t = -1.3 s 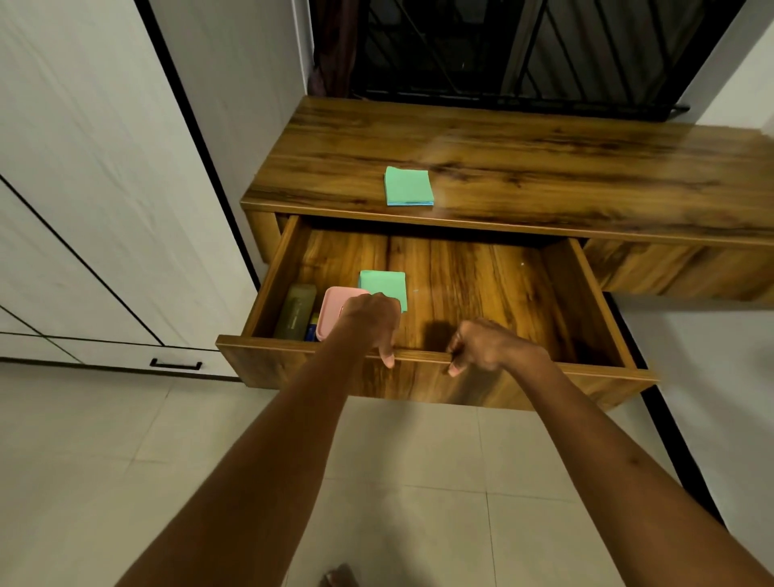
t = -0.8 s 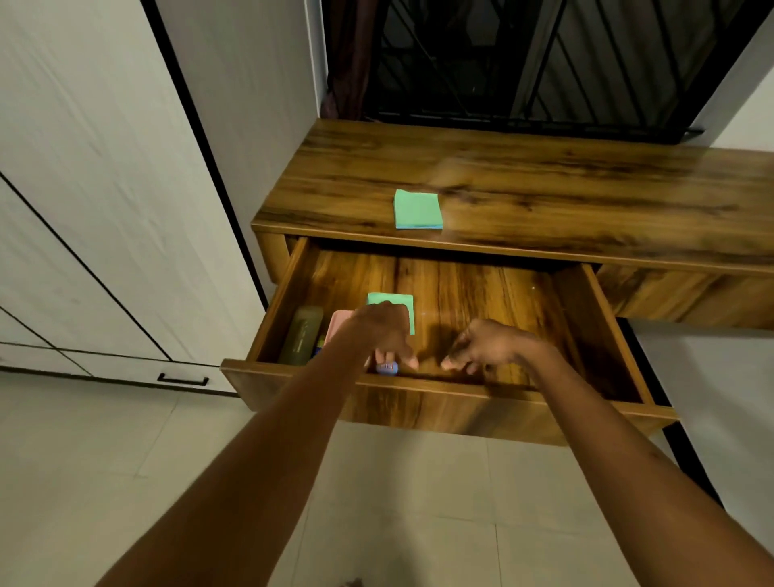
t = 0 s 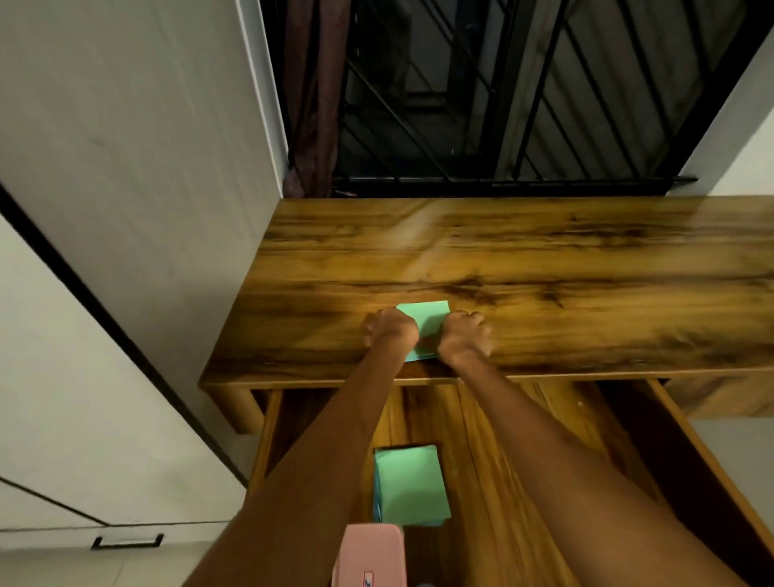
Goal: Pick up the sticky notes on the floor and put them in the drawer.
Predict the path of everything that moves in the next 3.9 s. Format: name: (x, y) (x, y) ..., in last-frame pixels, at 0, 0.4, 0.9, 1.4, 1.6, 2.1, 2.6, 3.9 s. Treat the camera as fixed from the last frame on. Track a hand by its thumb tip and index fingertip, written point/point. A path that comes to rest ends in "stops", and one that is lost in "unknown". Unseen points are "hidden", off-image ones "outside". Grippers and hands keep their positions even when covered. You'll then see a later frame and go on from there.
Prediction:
green sticky note pad: (424, 329) (427, 330) (437, 334) (452, 424) (442, 466) (417, 487) (418, 494) (436, 424)
wooden drawer: (496, 508) (496, 508) (496, 508) (496, 508) (496, 508) (496, 508) (496, 508) (480, 449)
left hand: (398, 319)/(394, 321) (401, 318)/(394, 316) (408, 324)/(399, 331) (424, 418)/(414, 414) (409, 458)/(396, 450) (395, 486)/(369, 467) (415, 463)/(389, 435) (444, 508)/(449, 402)
right hand: (440, 338)/(461, 318) (405, 343)/(446, 329) (450, 330)/(462, 338) (481, 419)/(483, 419) (463, 458)/(469, 456) (445, 475)/(457, 486) (434, 475)/(442, 463) (515, 498)/(521, 403)

